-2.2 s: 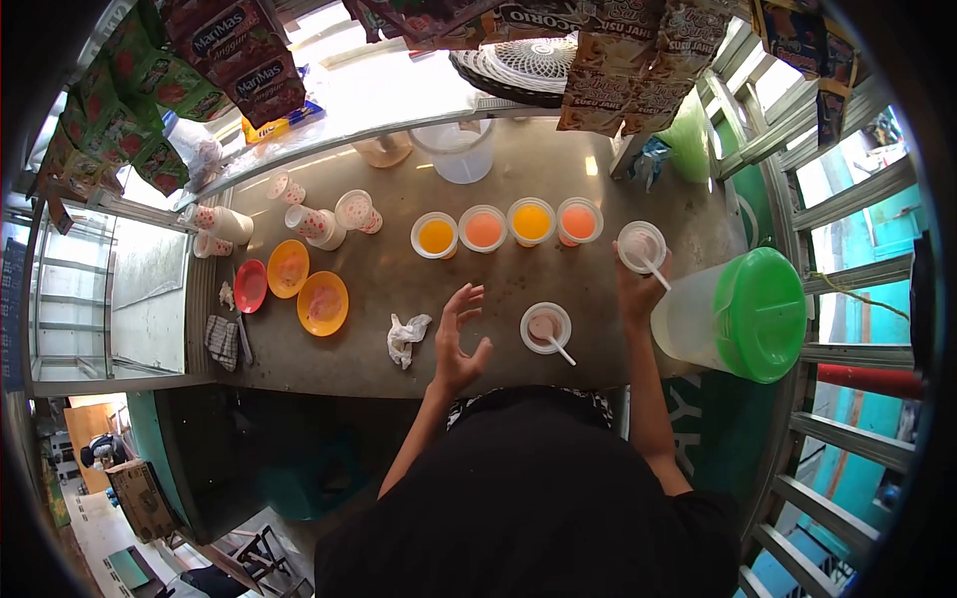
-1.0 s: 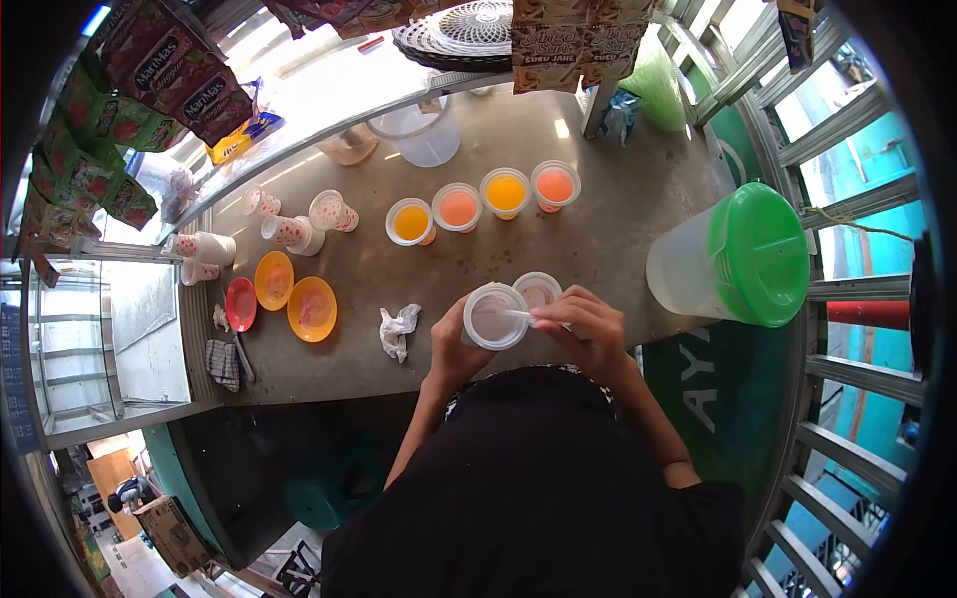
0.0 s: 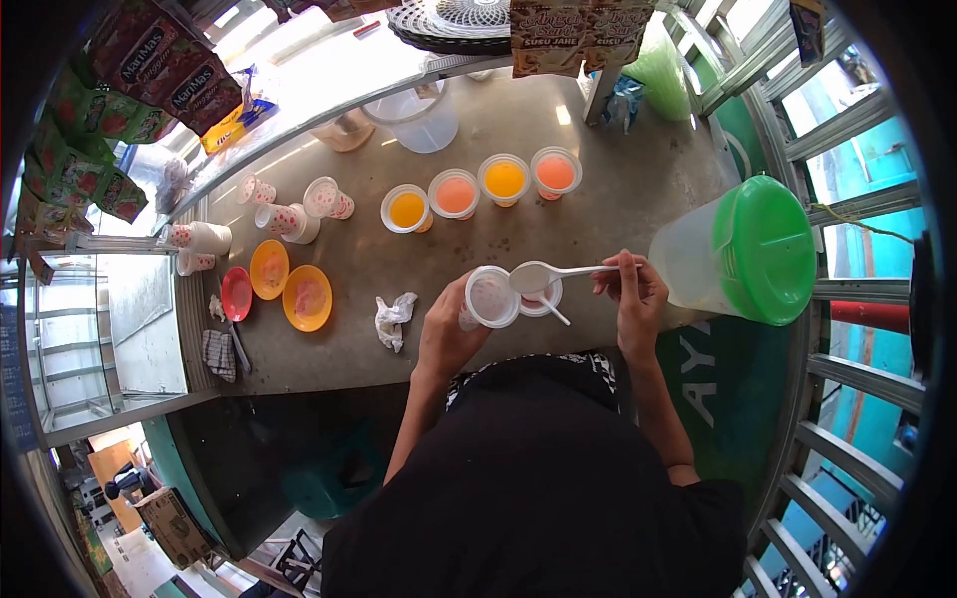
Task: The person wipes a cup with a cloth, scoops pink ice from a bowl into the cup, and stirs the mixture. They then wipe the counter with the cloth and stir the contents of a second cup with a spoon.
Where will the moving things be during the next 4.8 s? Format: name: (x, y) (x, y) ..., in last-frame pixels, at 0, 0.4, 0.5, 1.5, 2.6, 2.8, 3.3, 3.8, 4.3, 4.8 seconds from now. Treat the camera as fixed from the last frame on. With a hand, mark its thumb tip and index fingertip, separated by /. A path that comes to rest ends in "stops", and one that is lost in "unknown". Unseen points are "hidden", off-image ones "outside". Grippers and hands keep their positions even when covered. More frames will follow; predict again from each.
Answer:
patterned plastic cup of sugar: (490, 298) (492, 297) (496, 297) (490, 293) (497, 296) (491, 292) (498, 293) (511, 298) (490, 296) (490, 279)
long white plastic spoon: (562, 272) (538, 278) (542, 283) (567, 276) (549, 285) (568, 273) (535, 283) (543, 290) (564, 274) (565, 272)
left hand: (494, 317)/(479, 273) (499, 316)/(483, 269) (501, 316)/(486, 269) (489, 315)/(477, 270) (496, 315)/(489, 272) (487, 313)/(479, 269) (500, 312)/(489, 269) (503, 319)/(502, 276) (490, 317)/(481, 272) (501, 298)/(483, 261)
right hand: (625, 255)/(607, 263) (603, 275)/(587, 277) (586, 278)/(572, 279) (633, 267)/(611, 273) (612, 263)/(591, 274) (630, 261)/(609, 268) (589, 282)/(573, 278) (571, 279)/(557, 281) (623, 261)/(604, 268) (638, 271)/(615, 266)

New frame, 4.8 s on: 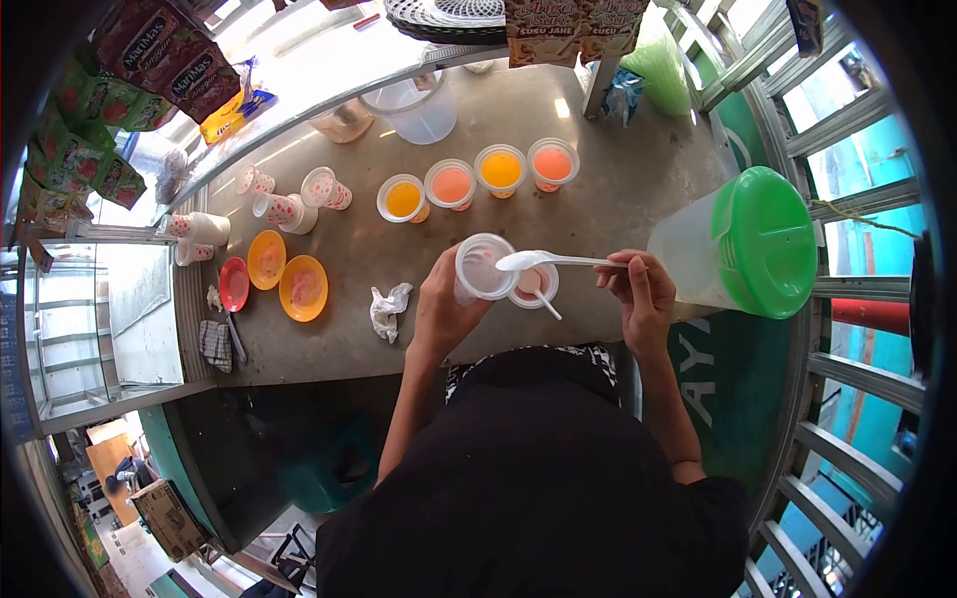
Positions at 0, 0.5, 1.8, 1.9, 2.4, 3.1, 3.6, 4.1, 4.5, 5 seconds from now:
patterned plastic cup of sugar: (484, 268) (590, 204) (616, 219) stops
long white plastic spoon: (559, 260) (620, 196) (643, 216) stops
plastic cup with reddish-pink drink mix: (532, 284) (532, 284) (522, 279) (522, 280) (479, 294) (460, 308) (445, 303) (440, 299) (315, 320) (306, 325)
small white plastic spoon: (547, 305) (547, 305) (533, 273) (536, 265) (493, 284) (468, 303) (450, 296) (445, 294) (352, 307) (346, 300)
crumpled white wiping cloth: (389, 309) (389, 309) (389, 309) (389, 309) (389, 309) (389, 309) (389, 309) (389, 309) (389, 309) (446, 240)
left hand: (496, 288)/(478, 250) (590, 237)/(589, 185) (539, 304)/(528, 256) (538, 301)/(529, 264) (502, 309)/(499, 279) (488, 314)/(473, 274) (481, 315)/(461, 265) (474, 317)/(461, 273) (367, 327)/(339, 296) (359, 324)/(325, 300)
right hand: (635, 260)/(611, 256) (628, 242)/(644, 213) (552, 270)/(547, 269) (552, 264)/(549, 264) (512, 290)/(502, 282) (480, 300)/(475, 295) (466, 289)/(462, 285) (464, 287)/(458, 276) (398, 330)/(386, 297) (426, 275)/(436, 232)

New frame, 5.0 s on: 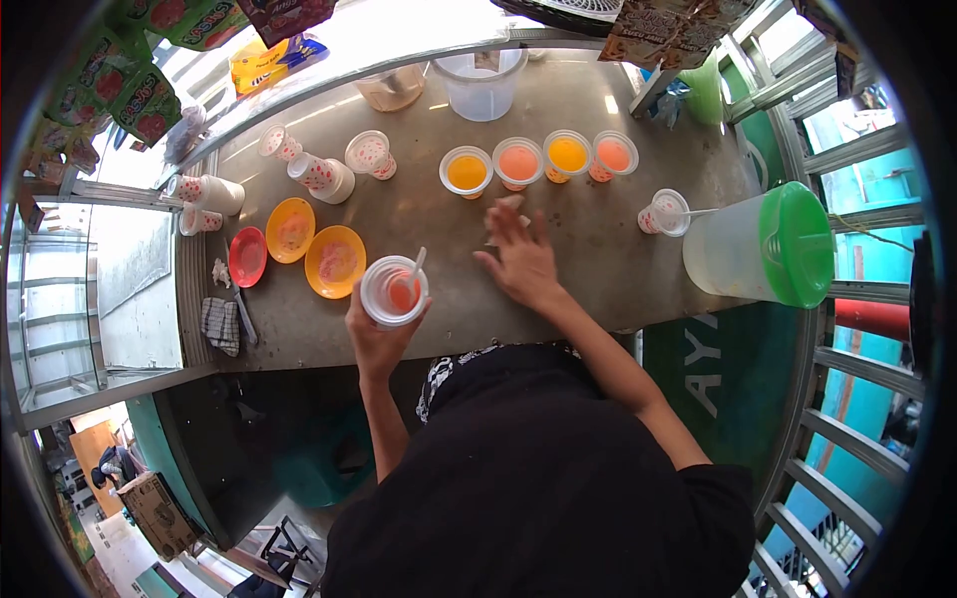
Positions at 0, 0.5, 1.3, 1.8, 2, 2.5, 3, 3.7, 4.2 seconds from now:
plastic cup with reddish-pink drink mix: (395, 292) (428, 273) (453, 261) (457, 257) (438, 253) (525, 265) stops
small white plastic spoon: (416, 271) (449, 256) (483, 248) (486, 242) (466, 236) (542, 252) (540, 247) (528, 258) (530, 258)
crumpled white wiping cloth: (505, 218) (535, 226) (594, 236) (478, 301) (425, 331) (412, 318) stops
left hand: (425, 299)/(387, 270) (453, 288)/(423, 252) (473, 282)/(449, 245) (473, 276)/(450, 236) (459, 270)/(436, 232) (529, 280)/(526, 245) (530, 283)/(526, 246) stops
right hand: (481, 253)/(493, 210) (484, 297)/(494, 250) (558, 271)/(585, 237) (428, 356)/(420, 345) (444, 341)/(438, 329) (552, 256)/(550, 246) (546, 247)/(543, 243) (535, 261)/(532, 254) (532, 267)/(532, 260)

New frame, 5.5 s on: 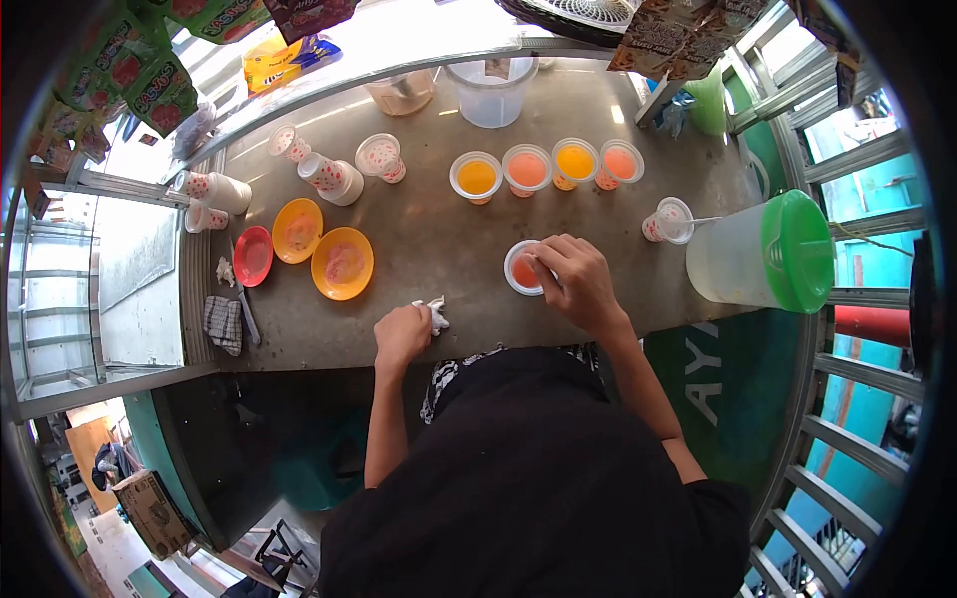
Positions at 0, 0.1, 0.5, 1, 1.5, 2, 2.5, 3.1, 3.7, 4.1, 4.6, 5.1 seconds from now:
small white plastic spoon: (541, 266) (543, 268) (544, 265) (537, 251) (534, 247) (530, 257) (542, 269) (541, 266) (547, 274) (548, 277) (547, 277) (535, 270)
crumpled white wiping cloth: (432, 314) (439, 308) (477, 288) (481, 273) (484, 270) (436, 315) (427, 310) stops
left hand: (428, 301)/(421, 338) (435, 297)/(426, 322) (478, 251)/(464, 264) (480, 269)/(471, 262) (481, 257)/(475, 255) (429, 292)/(414, 292) (504, 293)/(493, 252) (535, 285)/(520, 241) (537, 291)/(527, 251) (540, 296)/(511, 243) stops

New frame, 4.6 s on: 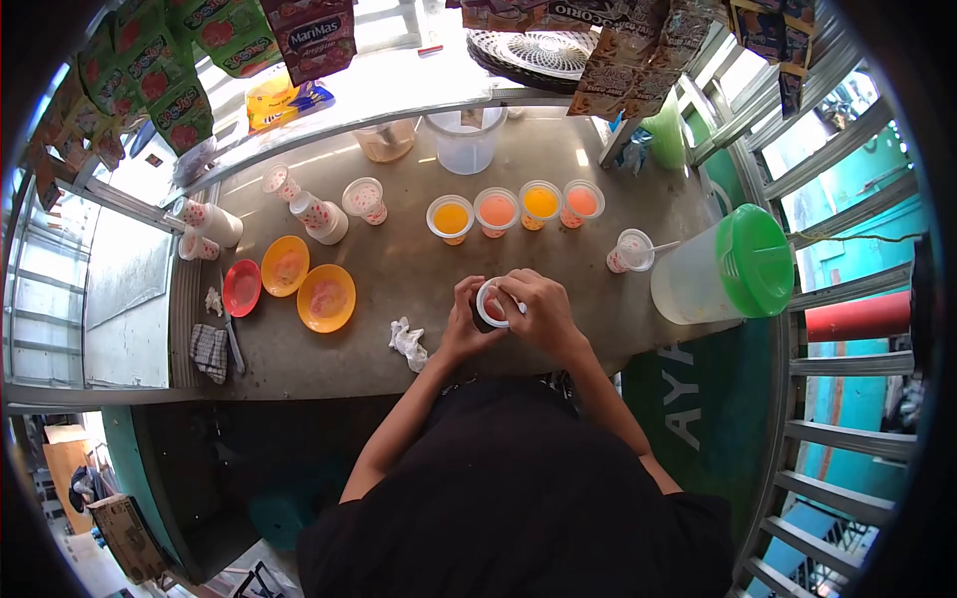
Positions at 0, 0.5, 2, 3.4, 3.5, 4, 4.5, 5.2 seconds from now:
plastic cup with reddish-pink drink mix: (498, 303) (492, 304) (696, 317) (711, 334) (699, 338) (659, 385) (636, 410) (544, 417)
small white plastic spoon: (514, 303) (503, 298) (689, 308) (708, 321) (705, 312) (658, 341) (633, 378) (554, 381)
left hand: (509, 326)/(479, 277) (508, 328)/(478, 280) (673, 348)/(668, 299) (688, 349)/(670, 300) (679, 353)/(663, 305) (649, 382)/(623, 335) (628, 405)/(609, 354) (568, 412)/(543, 349)
right hand: (500, 296)/(497, 288) (502, 300)/(499, 293) (698, 304)/(697, 306) (714, 305)/(710, 303) (712, 295)/(708, 293) (663, 327)/(663, 330) (643, 352)/(645, 354) (560, 365)/(562, 363)

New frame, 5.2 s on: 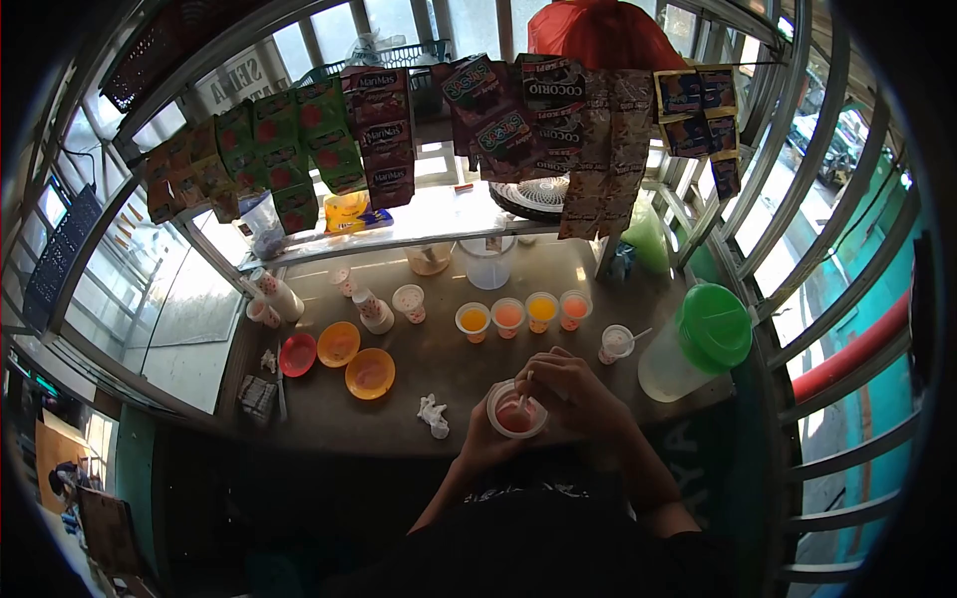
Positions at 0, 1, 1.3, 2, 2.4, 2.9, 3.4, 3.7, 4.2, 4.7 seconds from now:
plastic cup with reddish-pink drink mix: (516, 411) (529, 374) (548, 363) (542, 327) (537, 310) (545, 321) (546, 353) (547, 360) (556, 373) (557, 380)
small white plastic spoon: (525, 393) (535, 355) (559, 334) (549, 307) (548, 284) (553, 292) (556, 323) (558, 338) (568, 357) (573, 360)
left hand: (544, 433)/(527, 391) (560, 394)/(539, 355) (576, 384)/(556, 343) (567, 347)/(549, 312) (561, 330)/(543, 298) (568, 341)/(552, 305) (578, 371)/(553, 326) (578, 378)/(550, 330) (587, 391)/(563, 350) (592, 399)/(564, 358)
right hand: (528, 382)/(529, 382) (539, 351)/(538, 351) (564, 327)/(563, 326) (554, 293)/(552, 298) (554, 266)/(554, 269) (559, 279)/(558, 284) (558, 317)/(561, 312) (563, 335)/(566, 333) (570, 345)/(571, 346) (578, 349)/(576, 349)

